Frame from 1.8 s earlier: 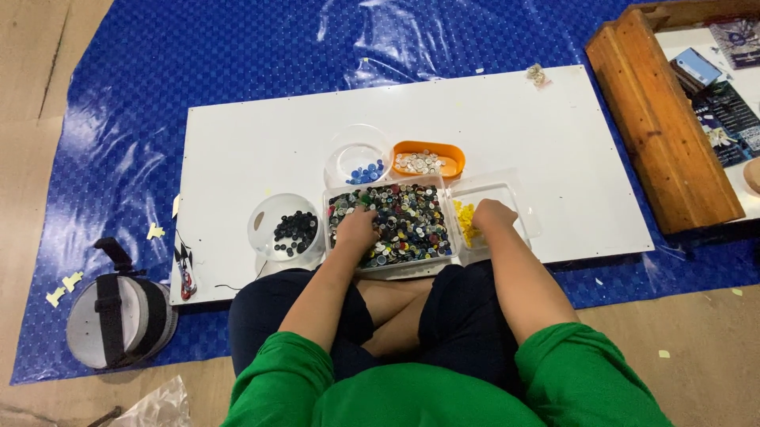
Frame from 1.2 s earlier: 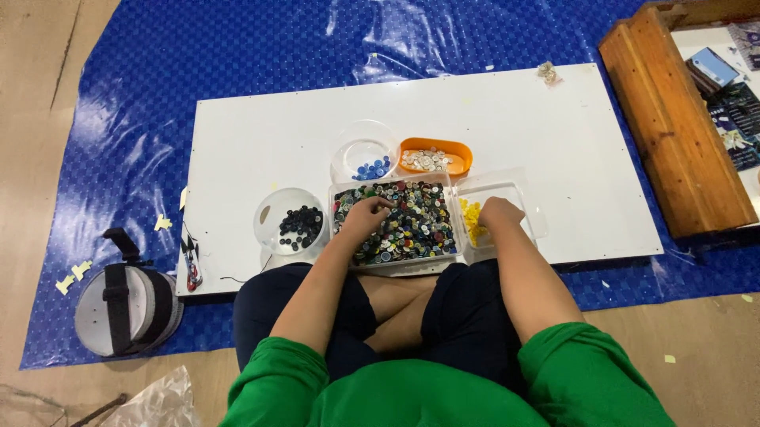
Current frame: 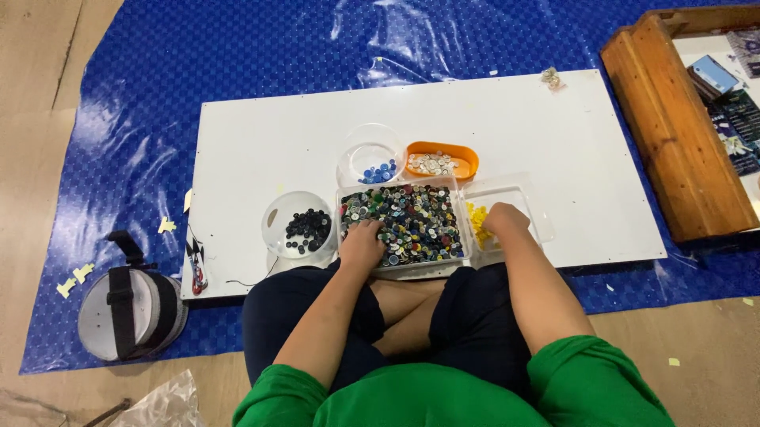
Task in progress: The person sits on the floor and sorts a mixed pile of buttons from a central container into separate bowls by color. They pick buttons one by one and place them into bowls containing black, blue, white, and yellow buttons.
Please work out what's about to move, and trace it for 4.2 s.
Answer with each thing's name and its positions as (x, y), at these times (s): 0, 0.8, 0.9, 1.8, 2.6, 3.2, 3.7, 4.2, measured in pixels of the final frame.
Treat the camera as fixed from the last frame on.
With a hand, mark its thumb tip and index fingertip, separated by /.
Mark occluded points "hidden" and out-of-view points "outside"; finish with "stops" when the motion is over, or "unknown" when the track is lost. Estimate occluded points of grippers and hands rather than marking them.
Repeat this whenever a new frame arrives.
black button: hidden hidden hidden hidden hidden hidden (405, 215) (313, 209)
left hand: (378, 240)/(382, 226) (407, 227)/(408, 226) (409, 228)/(409, 227) (395, 219)/(397, 219) (391, 232)/(393, 230) (403, 228)/(401, 225) (409, 216)/(406, 216) (312, 216)/(312, 209)
right hand: (492, 224)/(495, 226) (472, 211)/(489, 218) (471, 211)/(489, 218) (471, 212)/(489, 216) (470, 211)/(485, 222) (470, 212)/(485, 224) (472, 224)/(489, 224) (470, 216)/(486, 224)

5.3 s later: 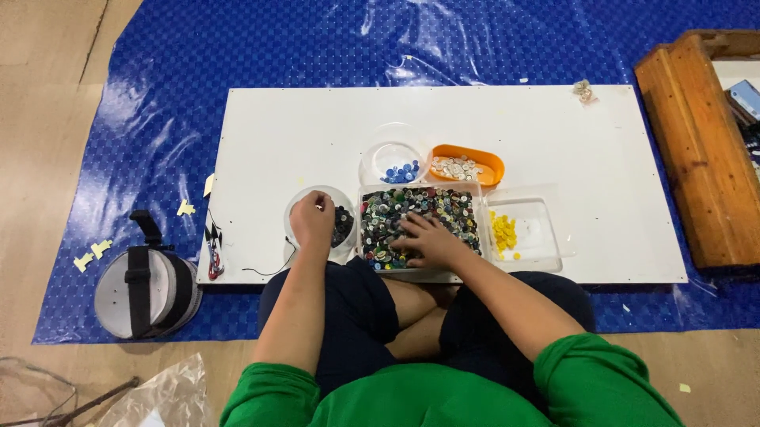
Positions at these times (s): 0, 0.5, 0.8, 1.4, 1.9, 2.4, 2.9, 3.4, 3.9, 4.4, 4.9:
left hand: (326, 202)/(326, 201) (333, 218)/(339, 215) (334, 217)/(340, 216) (339, 218)/(339, 217) (377, 232)/(371, 230) (397, 235)/(381, 209) (406, 246)/(398, 211) (402, 226)/(399, 207) (408, 228)/(384, 204) (411, 231)/(390, 205) (404, 238)/(399, 222)
right hand: (408, 265)/(391, 245) (411, 251)/(407, 231) (411, 251)/(406, 231) (410, 250)/(406, 231) (430, 226)/(431, 218) (438, 210)/(451, 190) (411, 224)/(411, 204) (431, 222)/(425, 214) (422, 213)/(441, 191) (412, 221)/(420, 199) (422, 232)/(413, 224)

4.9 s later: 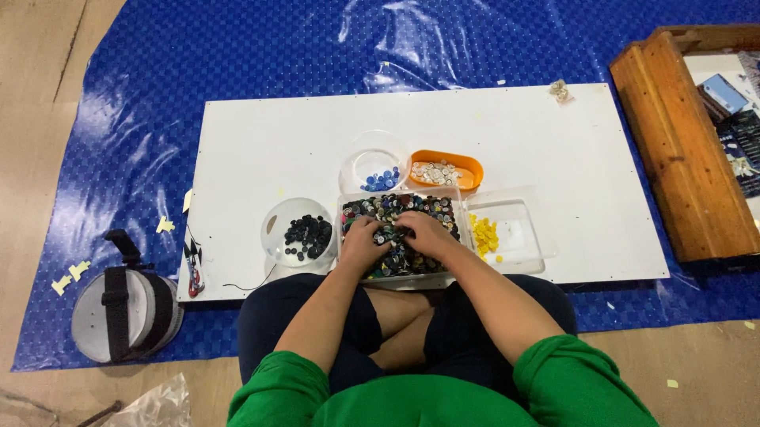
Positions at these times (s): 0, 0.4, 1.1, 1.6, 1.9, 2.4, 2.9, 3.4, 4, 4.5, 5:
blue button: hidden hidden hidden hidden hidden hidden hidden hidden (380, 215) (381, 214) (386, 183)
left hand: (389, 242)/(383, 227) (386, 239)/(386, 230) (371, 217)/(380, 215) (364, 211)/(370, 210) (366, 212)/(372, 212) (376, 224)/(378, 217) (386, 241)/(384, 232) (382, 239)/(381, 231) (380, 219)/(380, 221) (383, 217)/(381, 218) (384, 180)/(385, 181)
right hand: (405, 236)/(396, 228) (419, 224)/(411, 220) (418, 223)/(417, 220) (383, 262)/(370, 244) (395, 239)/(391, 232) (408, 219)/(405, 214) (426, 215)/(425, 208) (422, 222)/(421, 218) (415, 222)/(413, 219) (409, 220)/(413, 203) (396, 250)/(391, 224)

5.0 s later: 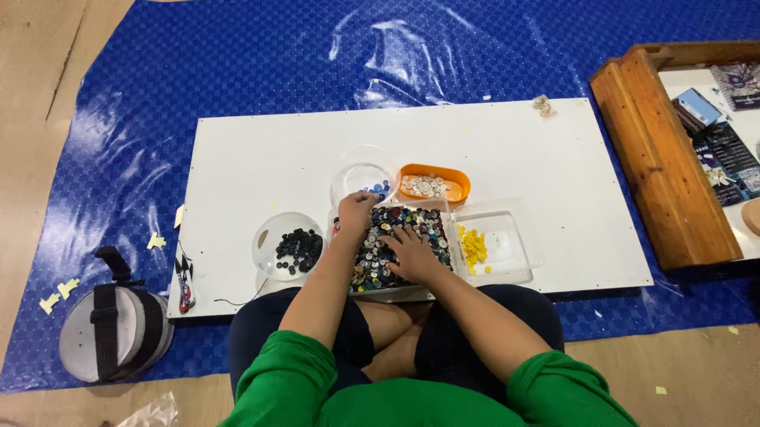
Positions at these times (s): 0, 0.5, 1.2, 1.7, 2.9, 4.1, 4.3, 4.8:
left hand: (375, 195)/(375, 195) (380, 195)/(377, 199) (378, 243)/(379, 245) (372, 214)/(370, 214) (374, 282)/(370, 253) (370, 259)/(366, 254) (381, 271)/(370, 244) (375, 268)/(364, 240)
right hand: (387, 264)/(382, 238) (388, 265)/(382, 239) (393, 262)/(397, 244) (400, 258)/(407, 247) (386, 270)/(379, 243) (387, 265)/(383, 238) (397, 249)/(395, 227) (400, 248)/(402, 224)

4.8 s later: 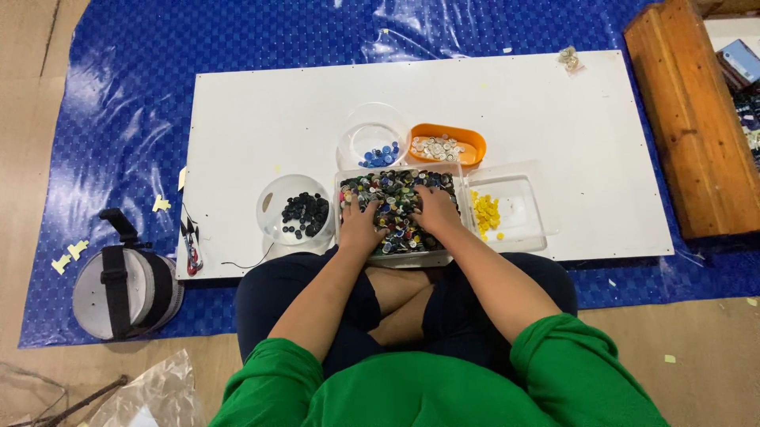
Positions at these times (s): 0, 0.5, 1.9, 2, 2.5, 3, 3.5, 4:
black button: hidden hidden (376, 175) (371, 182) (315, 211) hidden hidden hidden
left hand: (387, 232)/(376, 203) (380, 196)/(381, 195) (380, 173)/(378, 170) (373, 183)/(369, 179) (313, 213)/(312, 209) (332, 208)/(333, 206) (386, 257)/(367, 213) (363, 228)/(365, 216)
right hand: (413, 212)/(416, 187) (399, 219)/(392, 201) (401, 224)/(393, 212) (401, 224)/(393, 213) (401, 232)/(393, 217) (397, 240)/(384, 230) (395, 254)/(398, 206) (420, 221)/(414, 205)

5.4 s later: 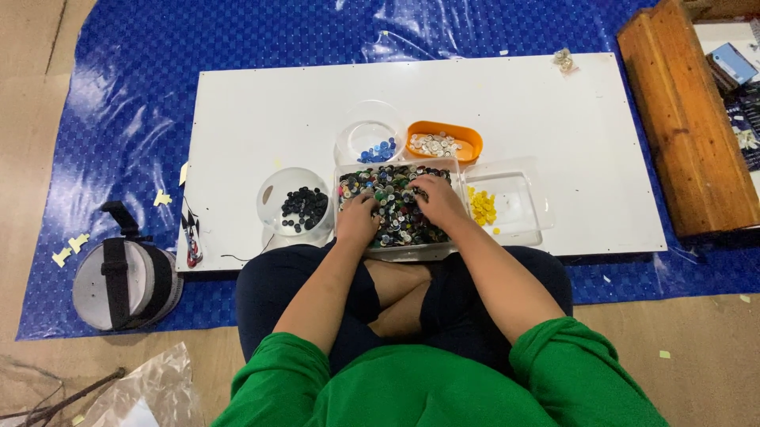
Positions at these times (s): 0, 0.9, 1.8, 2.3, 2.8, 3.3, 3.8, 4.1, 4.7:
left hand: (379, 217)/(377, 208) (387, 217)/(381, 196) (386, 219)/(386, 197) (390, 212)/(395, 195) (388, 210)/(388, 198) (403, 231)/(377, 191) (394, 224)/(393, 196) (393, 220)/(393, 201) (382, 210)/(390, 205)
right hand: (416, 195)/(409, 184) (404, 215)/(401, 193) (404, 200)/(395, 187) (414, 204)/(400, 194) (427, 190)/(428, 181) (419, 203)/(414, 186) (411, 208)/(398, 187) (409, 210)/(394, 186) (414, 207)/(404, 192)

